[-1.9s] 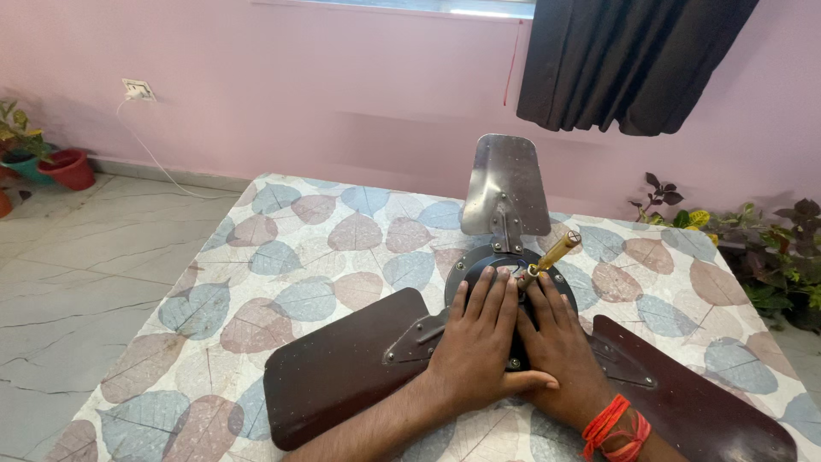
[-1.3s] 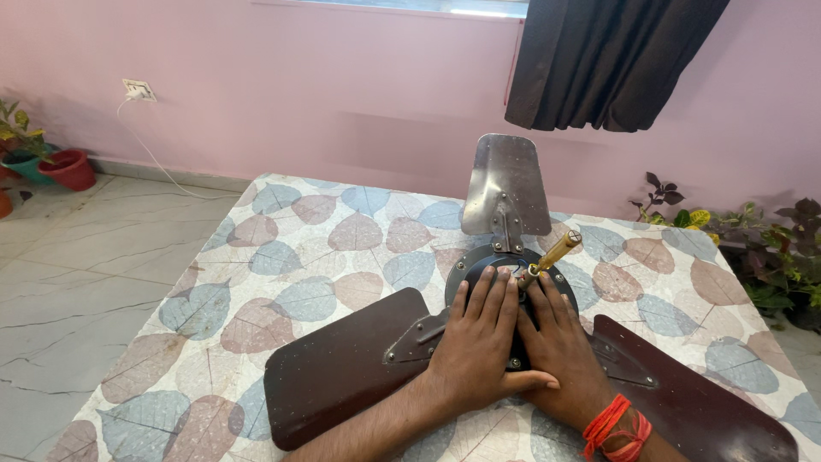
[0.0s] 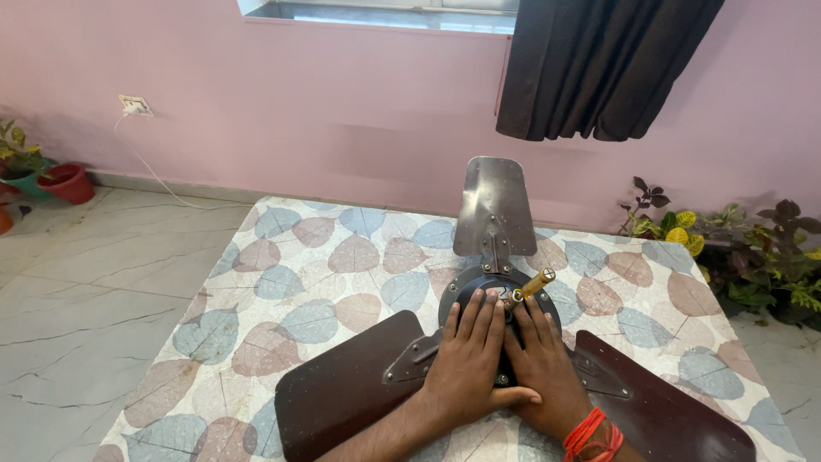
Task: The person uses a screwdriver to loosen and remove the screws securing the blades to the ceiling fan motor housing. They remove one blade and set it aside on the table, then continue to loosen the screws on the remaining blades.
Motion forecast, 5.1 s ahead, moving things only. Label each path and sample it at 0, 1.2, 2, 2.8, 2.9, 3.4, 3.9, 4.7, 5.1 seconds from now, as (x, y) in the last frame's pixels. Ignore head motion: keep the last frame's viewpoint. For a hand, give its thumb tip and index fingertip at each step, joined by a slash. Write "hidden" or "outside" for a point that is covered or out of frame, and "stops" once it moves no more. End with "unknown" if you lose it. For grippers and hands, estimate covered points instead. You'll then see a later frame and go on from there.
yellow-handled screwdriver: (535, 285) (529, 268) (604, 226) (583, 270) (586, 269) (580, 278) (540, 299) (493, 314) (488, 314)
left hand: (535, 398)/(496, 303) (530, 377)/(497, 292) (527, 374)/(496, 292) (531, 369)/(499, 284) (525, 374)/(497, 285) (478, 381)/(468, 282) (459, 371)/(473, 278) (455, 375)/(431, 300) (454, 380)/(429, 303)
right hand: (493, 380)/(500, 312) (513, 267)/(520, 274) (594, 231)/(595, 247) (609, 239)/(585, 284) (612, 239)/(588, 284) (606, 244)/(600, 287) (564, 257)/(564, 310) (515, 276)/(514, 324) (505, 282)/(506, 329)

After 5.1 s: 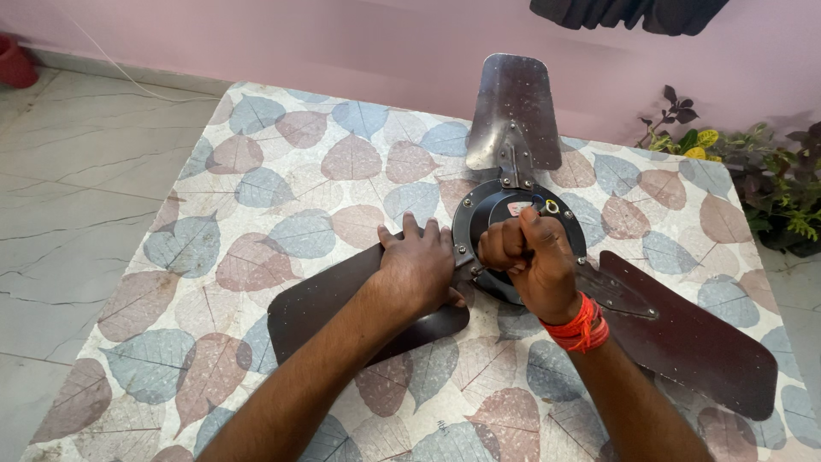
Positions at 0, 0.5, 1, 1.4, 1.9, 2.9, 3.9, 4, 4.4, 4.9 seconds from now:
yellow-handled screwdriver: (516, 244) (517, 249) (520, 246) (526, 250) (545, 252) (557, 278) (555, 278) (553, 279) (540, 278) (537, 275)
left hand: (463, 308)/(439, 229) (458, 329)/(432, 300) (460, 339)/(441, 316) (463, 340)/(448, 318) (465, 328)/(462, 315) (485, 343)/(463, 335) (487, 336)/(481, 339) (489, 332)/(486, 339) stops
right hand: (539, 209)/(531, 260) (541, 206)/(542, 257) (540, 208)/(551, 256) (533, 218)/(553, 261) (568, 218)/(554, 267) (591, 252)/(567, 263) (588, 253)/(564, 276) (572, 259)/(554, 283) (594, 265)/(568, 287) (593, 255)/(564, 269)

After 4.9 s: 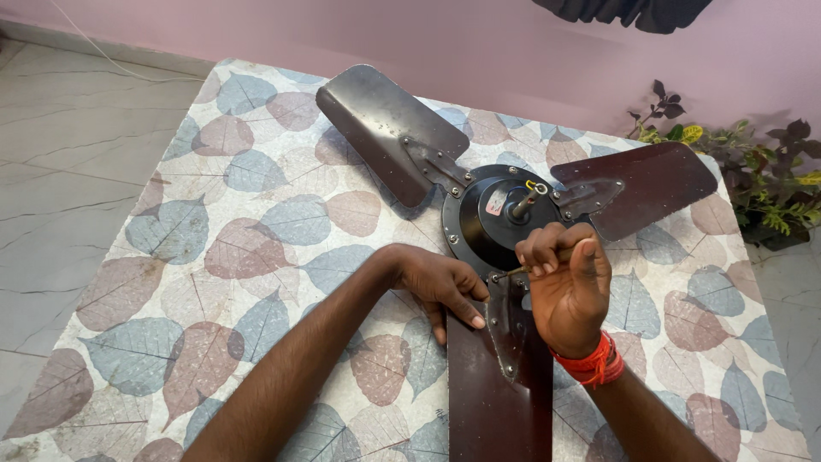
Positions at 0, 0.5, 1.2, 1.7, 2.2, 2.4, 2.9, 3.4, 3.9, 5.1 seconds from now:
yellow-handled screwdriver: (534, 266) (523, 261) (583, 224) (600, 220) (602, 221) (632, 225) (626, 223) (634, 220) (626, 228) (613, 263)
left hand: (483, 325)/(482, 332) (479, 327)/(480, 334) (469, 325)/(451, 322) (463, 316)/(460, 319) (462, 307)/(447, 320) (448, 298)/(436, 310) (439, 287)/(431, 295) (416, 244)/(419, 225) (475, 395)/(523, 315) (515, 344)/(526, 264)
right hand: (591, 244)/(561, 259) (524, 251)/(523, 225) (580, 218)/(604, 179) (588, 220)/(613, 185) (597, 221)/(621, 178) (632, 219)/(645, 184) (632, 216)/(636, 189) (640, 217)/(642, 191) (631, 228)/(620, 210) (613, 271)/(615, 231)

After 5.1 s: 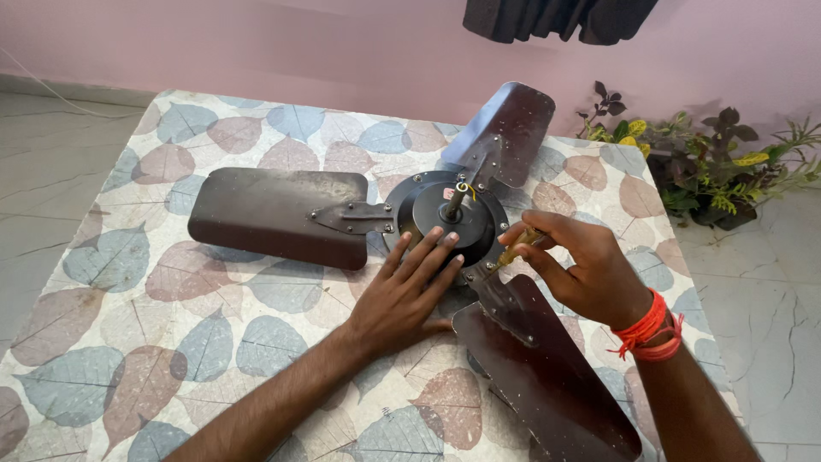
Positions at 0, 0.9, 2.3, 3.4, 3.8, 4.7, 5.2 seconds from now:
yellow-handled screwdriver: (518, 248) (491, 241) (481, 270) (476, 273) (478, 266) (486, 253) (476, 257)
left hand: (455, 333)/(457, 258) (444, 288)/(462, 240) (446, 267)/(465, 236) (451, 273)/(470, 238) (468, 319)/(468, 236) (460, 311)/(456, 235) (455, 318)/(454, 239)
right hand: (519, 255)/(517, 219) (487, 250)/(490, 221) (485, 284)/(487, 275) (475, 284)/(473, 269) (470, 265)/(482, 248) (478, 246)/(496, 229) (476, 243)/(480, 229)

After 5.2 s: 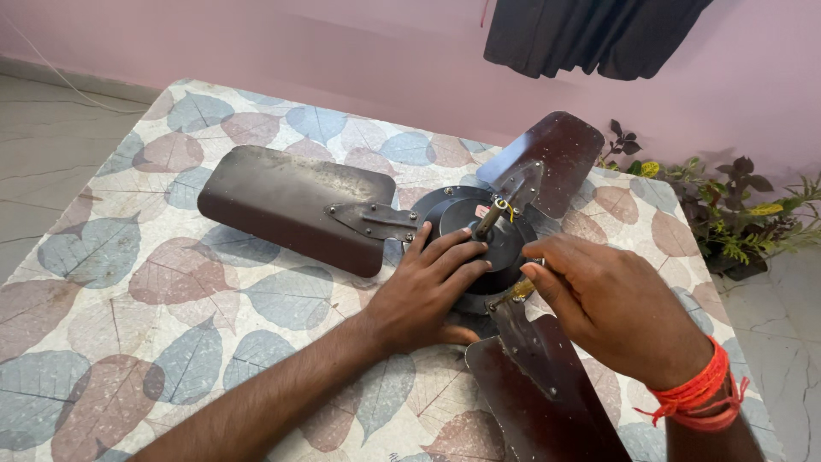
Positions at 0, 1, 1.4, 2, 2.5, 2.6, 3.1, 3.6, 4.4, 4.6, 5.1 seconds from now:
left hand: (482, 351)/(487, 262) (472, 370)/(497, 265) (468, 362)/(492, 280) (470, 368)/(501, 265) unknown
right hand: (528, 271)/(530, 255) (521, 293)/(532, 264) (522, 291)/(517, 264) (540, 283)/(551, 274) (544, 280)/(548, 263) (545, 277)/(548, 259) (551, 269)/(551, 251) (552, 270)/(553, 244) (539, 266)/(550, 249) (539, 283)/(543, 257) (529, 285)/(547, 267)

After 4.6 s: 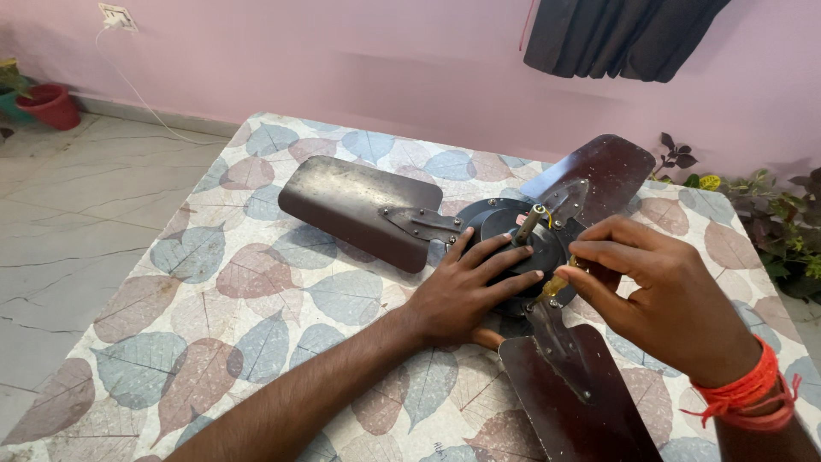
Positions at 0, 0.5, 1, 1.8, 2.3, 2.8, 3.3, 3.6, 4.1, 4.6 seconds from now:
left hand: (508, 363)/(543, 274) (509, 362)/(543, 273) (504, 361)/(541, 273) (506, 361)/(540, 271) (503, 362)/(542, 279) (506, 351)/(538, 267) (508, 345)/(539, 270) (514, 332)/(539, 270) (512, 337)/(538, 272) (512, 344)/(539, 271)
right hand: (565, 278)/(570, 254) (559, 283)/(576, 266) (567, 285)/(586, 281) (552, 291)/(558, 240) (548, 282)/(561, 233) (558, 273)/(562, 245) (565, 274)/(571, 246) (569, 266)/(574, 246) (569, 266)/(581, 258) (574, 263)/(578, 254)

